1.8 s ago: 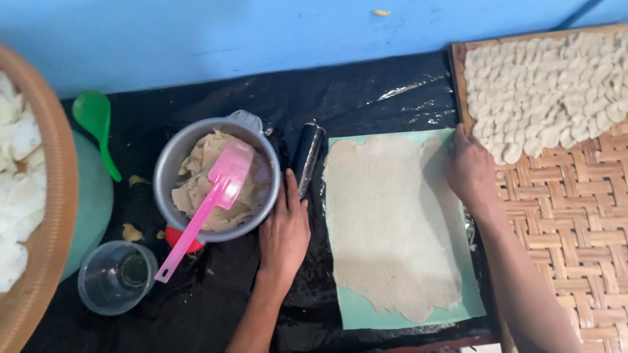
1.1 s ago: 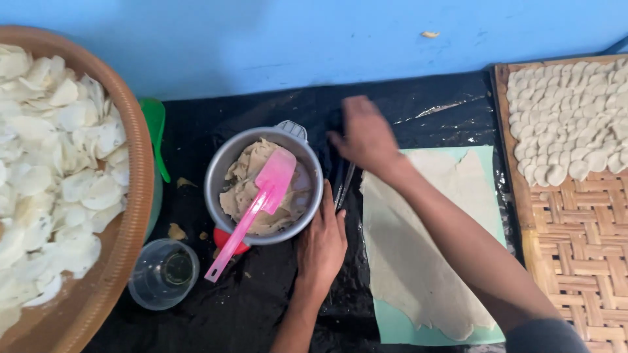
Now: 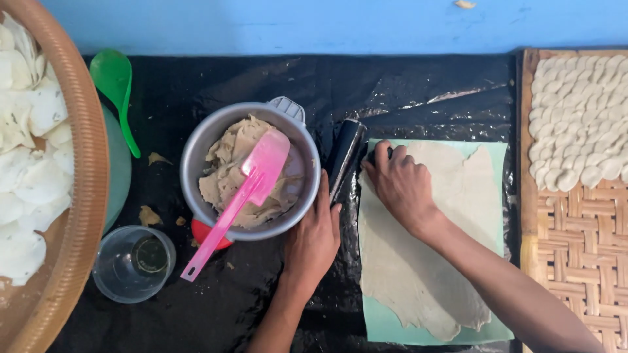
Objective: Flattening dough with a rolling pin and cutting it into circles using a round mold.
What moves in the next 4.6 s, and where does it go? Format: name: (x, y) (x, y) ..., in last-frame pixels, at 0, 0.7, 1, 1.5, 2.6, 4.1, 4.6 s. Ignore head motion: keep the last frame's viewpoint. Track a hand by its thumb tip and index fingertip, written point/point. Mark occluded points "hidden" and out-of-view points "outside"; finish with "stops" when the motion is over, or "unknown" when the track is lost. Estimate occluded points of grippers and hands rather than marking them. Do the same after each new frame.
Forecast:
small black round mold: (378, 157) (406, 166) (402, 161) (428, 162) (427, 163) (488, 163) (481, 179)
right hand: (365, 164)/(390, 148) (400, 178)/(420, 155) (390, 164)/(415, 157) (422, 171)/(440, 149) (416, 167)/(443, 158) (477, 167)/(499, 163) (470, 185)/(496, 177)

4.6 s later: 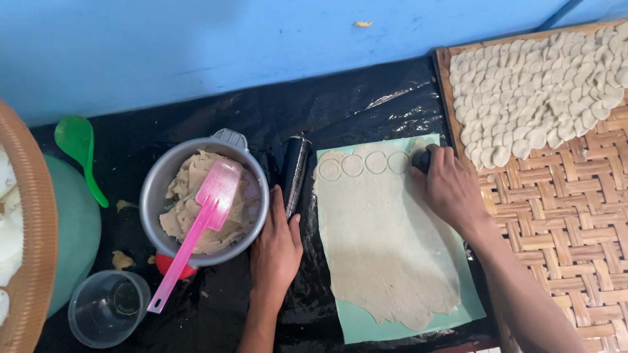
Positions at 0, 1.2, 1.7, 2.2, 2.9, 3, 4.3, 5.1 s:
small black round mold: (422, 161) (327, 190) (324, 187) (350, 190) (345, 183) (342, 184) (396, 174) (393, 182)
right hand: (412, 168)/(435, 156) (321, 202)/(336, 181) (315, 198)/(331, 182) (343, 201)/(359, 179) (335, 191)/(357, 174) (333, 192)/(353, 179) (384, 178)/(404, 163) (382, 189)/(402, 180)

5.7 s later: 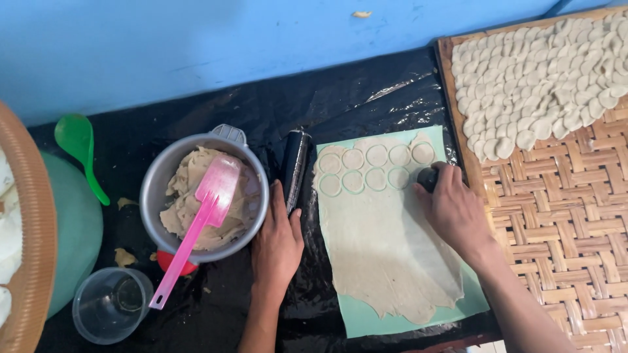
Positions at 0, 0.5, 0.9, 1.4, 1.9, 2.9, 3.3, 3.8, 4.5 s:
small black round mold: (428, 178) (417, 169) (420, 170) (323, 206) (323, 201) (347, 201) (372, 194) (375, 201) (376, 196)
right hand: (416, 186)/(439, 170) (405, 175)/(431, 168) (408, 171)/(432, 162) (315, 218)/(333, 198) (312, 211)/(334, 198) (337, 212)/(357, 195) (361, 201)/(383, 185) (368, 210)/(385, 189) (369, 204)/(389, 190)

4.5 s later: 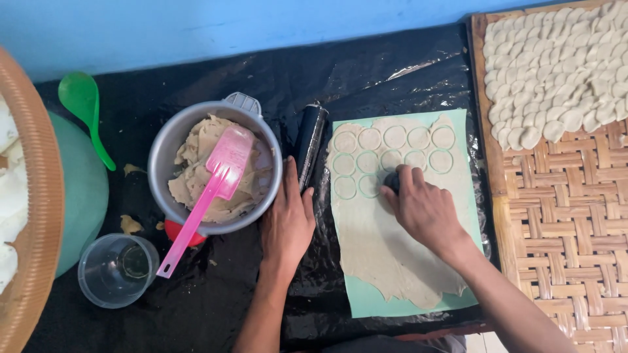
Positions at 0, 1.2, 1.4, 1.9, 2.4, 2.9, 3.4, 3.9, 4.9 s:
small black round mold: (392, 181) (431, 161) (424, 159) (424, 155) (451, 164) (443, 161) (442, 158) (441, 173) (329, 178)
green mat with flattened dough: (408, 212) (406, 190) (406, 190) (409, 188) (402, 184) (396, 184) stops
left hand: (311, 190)/(288, 157) (345, 274)/(349, 287) (345, 270)/(349, 285) (347, 265)/(353, 278) (337, 256)/(343, 263) (324, 221)/(315, 226) (324, 128)/(316, 95) (322, 112)/(330, 85) (316, 106)/(320, 88)
right hand: (384, 189)/(406, 176) (421, 170)/(444, 150) (414, 167)/(437, 151) (411, 161)/(438, 156) (440, 170)/(464, 155) (431, 166)/(458, 161) (431, 162)/(457, 156) (428, 175)/(453, 169) (318, 187)/(339, 172)

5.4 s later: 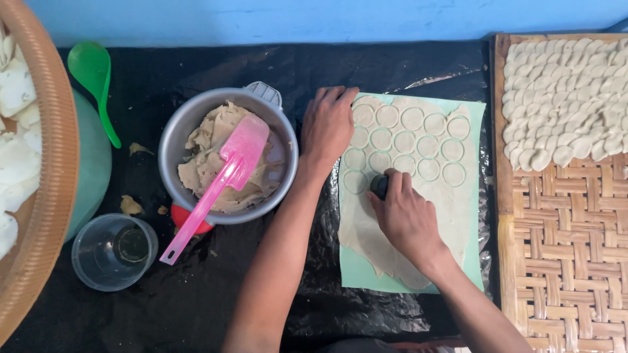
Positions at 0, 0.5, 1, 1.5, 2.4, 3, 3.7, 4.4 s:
small black round mold: (380, 185) (376, 185) (412, 186) (401, 186) (431, 194) (427, 190) (455, 198) (454, 203)
right hand: (369, 195)/(390, 175) (366, 194)/(385, 179) (400, 194)/(424, 176) (388, 190)/(414, 186) (421, 201)/(442, 186) (416, 195)/(440, 186) (443, 202)/(469, 196) (439, 206)/(467, 197)

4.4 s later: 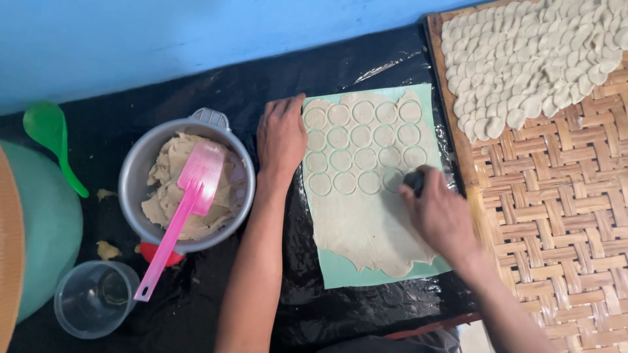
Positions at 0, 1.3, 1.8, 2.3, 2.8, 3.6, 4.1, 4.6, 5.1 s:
small black round mold: (414, 182) (320, 228) (316, 234) (338, 209) (335, 208) (363, 210) (361, 210) (397, 212) (388, 205)
left hand: (296, 112)/(301, 94) (287, 120)/(291, 102) (287, 122)/(289, 101) (288, 120)/(290, 102) (288, 120)/(289, 103) (288, 121)/(291, 103) stops
right hand: (400, 189)/(426, 174) (311, 239)/(329, 214) (308, 248)/(320, 221) (328, 220)/(347, 197) (326, 220)/(342, 201) (355, 221)/(370, 195) (351, 221)/(370, 201) (384, 220)/(407, 200) (375, 211)/(401, 201)

